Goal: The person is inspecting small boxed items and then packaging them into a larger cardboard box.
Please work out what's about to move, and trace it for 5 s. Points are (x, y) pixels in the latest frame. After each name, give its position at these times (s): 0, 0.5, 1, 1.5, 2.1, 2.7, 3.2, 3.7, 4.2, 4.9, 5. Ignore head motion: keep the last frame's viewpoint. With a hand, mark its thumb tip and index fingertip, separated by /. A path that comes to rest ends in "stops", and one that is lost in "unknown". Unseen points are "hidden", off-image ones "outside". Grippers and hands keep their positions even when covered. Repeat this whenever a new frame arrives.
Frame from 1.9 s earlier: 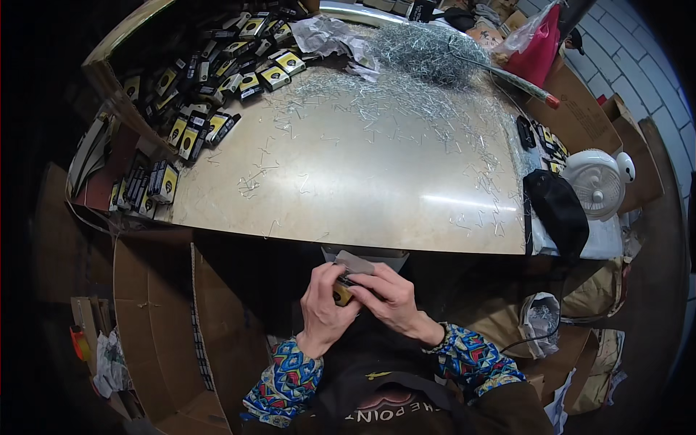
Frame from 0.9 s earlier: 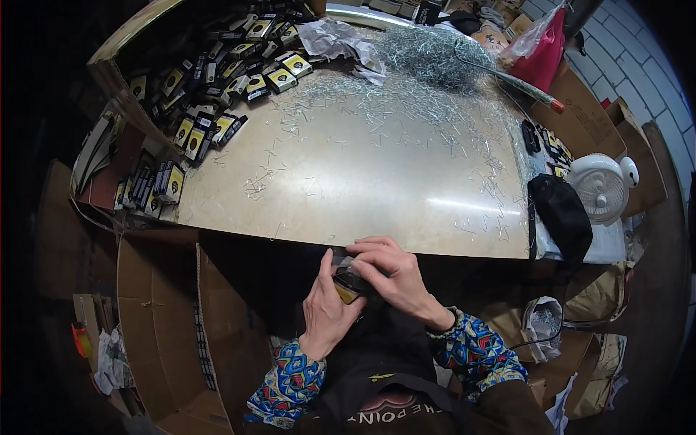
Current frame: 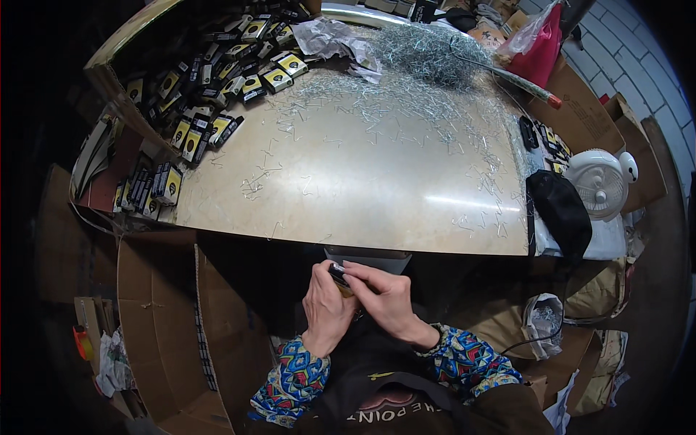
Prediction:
small black and yellow box: (341, 277) (436, 195) hidden hidden (184, 193) stops
small black and yellow box: (195, 144) (195, 144) (195, 144) (185, 124) (295, 291) (354, 326) (355, 325) (353, 321) (343, 300) (343, 284) (343, 283)
left hand: (354, 283)/(333, 264) (374, 257)/(344, 219) (208, 169)/(191, 151) (203, 143)/(188, 130) (275, 277)/(284, 268) (353, 319)/(349, 308) (357, 316)/(348, 304) (360, 330)/(344, 307) (356, 311)/(324, 275) (358, 285)/(334, 258) (358, 284)/(336, 260)
right hand: (349, 278)/(347, 265) (441, 214)/(435, 197) (415, 168)/(414, 150) (399, 154)/(400, 135) (391, 181)/(390, 157) (372, 277)/(365, 251) (342, 251)/(336, 223) (362, 332)/(350, 319) (364, 292)/(361, 284) (353, 283)/(352, 263) (356, 277)/(355, 258)

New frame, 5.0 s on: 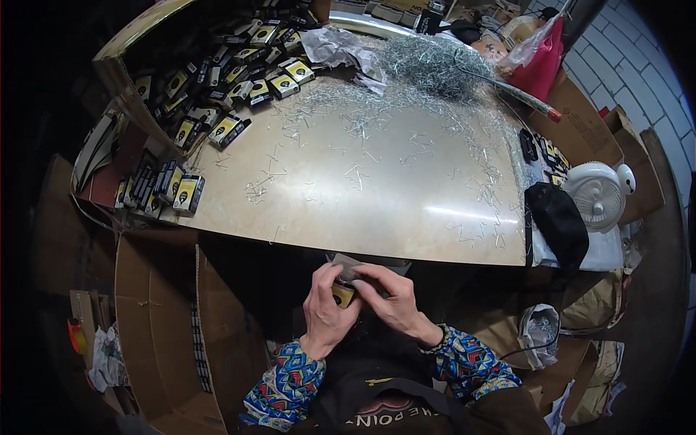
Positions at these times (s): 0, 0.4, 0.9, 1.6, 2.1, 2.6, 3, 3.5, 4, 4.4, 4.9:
small black and yellow box: (345, 289) (355, 277) (345, 275) (344, 279) (342, 278) (345, 279) (340, 276) (345, 280) (390, 215) (350, 230) (204, 198)
left hand: (358, 292)/(337, 267) (363, 292)/(339, 253) (360, 288)/(326, 249) (358, 280)/(334, 255) (355, 281)/(330, 248) (354, 281)/(335, 260) (350, 279)/(333, 264) (355, 282)/(338, 262) (353, 277)/(337, 247) (342, 239)/(335, 223) (204, 194)/(191, 202)
right hand: (356, 284)/(356, 266) (371, 258)/(368, 251) (350, 284)/(350, 264) (356, 282)/(363, 254) (353, 278)/(353, 257) (353, 275)/(350, 264) (348, 285)/(348, 272) (355, 288)/(352, 274) (405, 224)/(397, 205) (370, 235)/(377, 190) (388, 225)/(383, 209)

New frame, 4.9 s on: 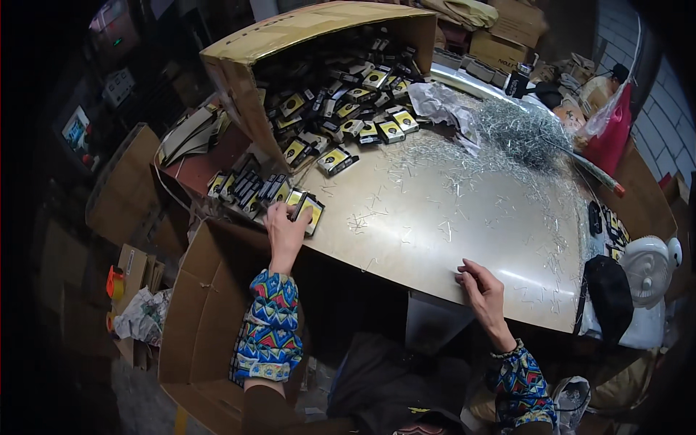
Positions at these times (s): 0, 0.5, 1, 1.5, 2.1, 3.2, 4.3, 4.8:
small black and yellow box: (309, 214) (299, 214) (290, 214) stops
small black and yellow box: (337, 161) (328, 161) (382, 222) (381, 349) (404, 368) (414, 334) (415, 326) (420, 326)
left hand: (306, 210)/(291, 213) (331, 170)/(322, 156) (387, 228)/(381, 213) (383, 339)/(387, 332) (409, 360)/(408, 349) (430, 350)/(408, 309) (426, 337)/(409, 302) (427, 334)/(413, 301)
right hand: (465, 276)/(464, 261) (544, 228)/(558, 214) (482, 224)/(488, 210) (447, 251)/(456, 229) (450, 331)/(442, 315) (414, 348)/(423, 318) (436, 321)/(439, 315) (434, 326)/(437, 313)

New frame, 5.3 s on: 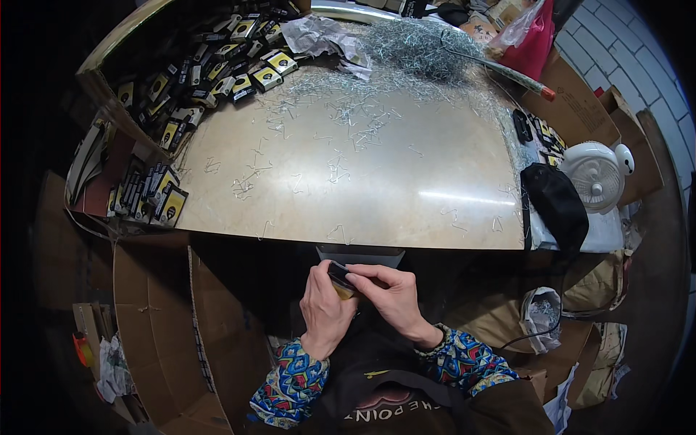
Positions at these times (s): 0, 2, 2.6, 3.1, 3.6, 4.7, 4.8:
small black and yellow box: (341, 281) hidden hidden (193, 169) stops
small black and yellow box: (266, 77) (296, 98) (288, 112) (292, 304) (349, 324) (333, 309) (336, 304)
left hand: (352, 284)/(330, 261) (304, 105)/(297, 89) (283, 137)/(292, 78) (281, 289)/(289, 279) (346, 315)/(348, 304) (351, 315)/(320, 282) (354, 308)/(322, 275)
right hand: (352, 280)/(349, 266) (341, 132)/(338, 116) (391, 187)/(390, 168) (374, 184)/(376, 159) (365, 263)/(362, 234) (364, 294)/(354, 280) (358, 296)/(350, 280)

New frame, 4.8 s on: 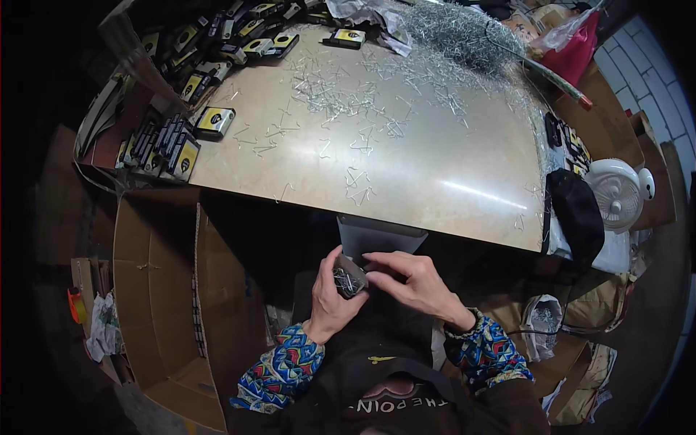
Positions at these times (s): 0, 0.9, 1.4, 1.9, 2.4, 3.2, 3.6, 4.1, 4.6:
small black and yellow box: (349, 278) (367, 240) (381, 231) (364, 248) (361, 247) (362, 251) (354, 246) stops
left hand: (364, 286)/(337, 246) (384, 274)/(341, 221) (380, 270)/(343, 219) (380, 256)/(357, 219) (372, 258)/(352, 216) (382, 263)/(353, 212) (375, 256)/(339, 208) (373, 249)/(351, 213) (367, 249)/(343, 217)
right hand: (374, 273)/(368, 256) (390, 229)/(389, 227) (404, 212)/(401, 206) (372, 237)/(377, 226) (370, 234)/(369, 225) (381, 225)/(381, 210) (373, 251)/(375, 234) (366, 252)/(371, 229) (367, 246)/(365, 232)

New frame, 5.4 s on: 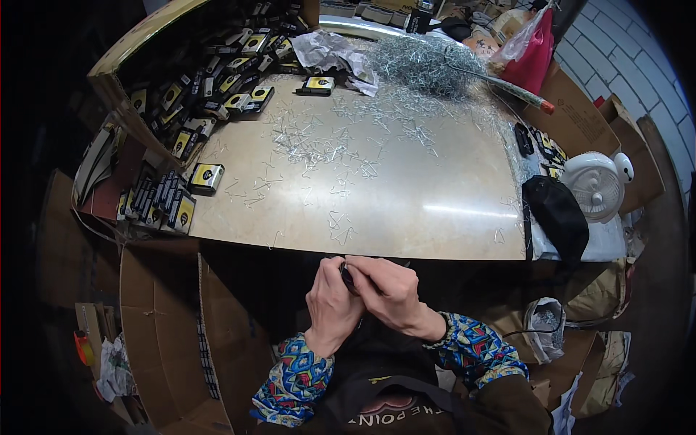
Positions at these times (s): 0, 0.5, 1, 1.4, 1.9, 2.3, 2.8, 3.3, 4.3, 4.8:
small black and yellow box: (207, 177) (207, 177) (207, 177) (207, 177) (207, 177) (207, 177) (204, 199) (211, 210) hidden hidden
small black and yellow box: (348, 277) (347, 280) (343, 279) (346, 280) (394, 216) (210, 222) (194, 199) hidden hidden hidden
small black and yellow box: (260, 98) (260, 98) (260, 98) (260, 98) (260, 98) (260, 98) (260, 98) (260, 98) (281, 102) (292, 102)
left hand: (360, 277)/(343, 260) (357, 283)/(335, 264) (356, 281)/(334, 266) (363, 283)/(340, 262) (347, 257)/(334, 233) (217, 223)/(202, 216) (215, 224)/(194, 215) (221, 140)/(229, 116) (256, 114)/(270, 91) (289, 114)/(278, 108)
right hand: (349, 276)/(352, 261) (355, 264)/(346, 264) (352, 279)/(349, 267) (360, 281)/(360, 273) (403, 222)/(400, 200) (251, 188)/(242, 165) (216, 213)/(220, 211) (325, 181)/(326, 160) (369, 152)/(371, 130) (388, 190)/(387, 165)

